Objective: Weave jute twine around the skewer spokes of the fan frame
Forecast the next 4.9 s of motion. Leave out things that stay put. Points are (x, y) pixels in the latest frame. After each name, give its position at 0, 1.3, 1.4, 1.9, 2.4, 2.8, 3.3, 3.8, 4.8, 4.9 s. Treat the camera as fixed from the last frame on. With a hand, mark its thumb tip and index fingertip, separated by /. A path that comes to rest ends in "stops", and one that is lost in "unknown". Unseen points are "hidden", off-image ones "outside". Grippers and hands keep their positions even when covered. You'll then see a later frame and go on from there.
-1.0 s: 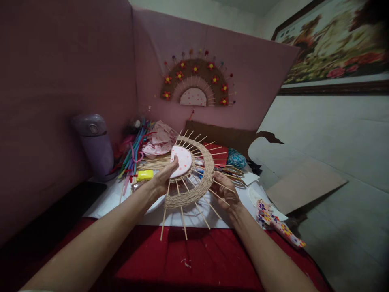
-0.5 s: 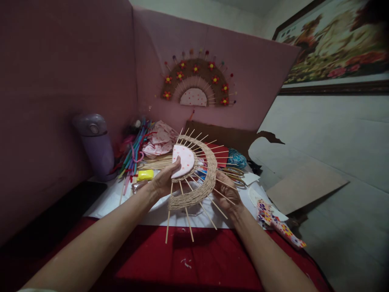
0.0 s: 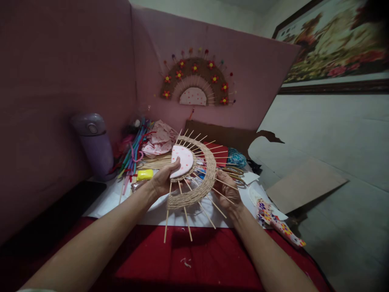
purple thermos lid: (89, 124) (89, 124) (89, 124) (89, 124) (89, 124) (89, 124) (89, 124) (89, 124) (145, 134) (154, 152)
left hand: (181, 160)/(191, 165) (178, 158)/(187, 162) (178, 158)/(187, 162) (178, 158)/(187, 162) (175, 155)/(186, 162) (173, 155)/(183, 163) (175, 157)/(182, 168) (177, 157)/(175, 156) (144, 145)/(143, 130) (153, 158)/(157, 148)
right hand: (219, 170)/(215, 170) (216, 173)/(214, 169) (217, 173)/(216, 170) (217, 172)/(218, 172) (215, 174)/(218, 174) (213, 177)/(211, 181) (208, 181)/(207, 187) (208, 180)/(214, 186) stops

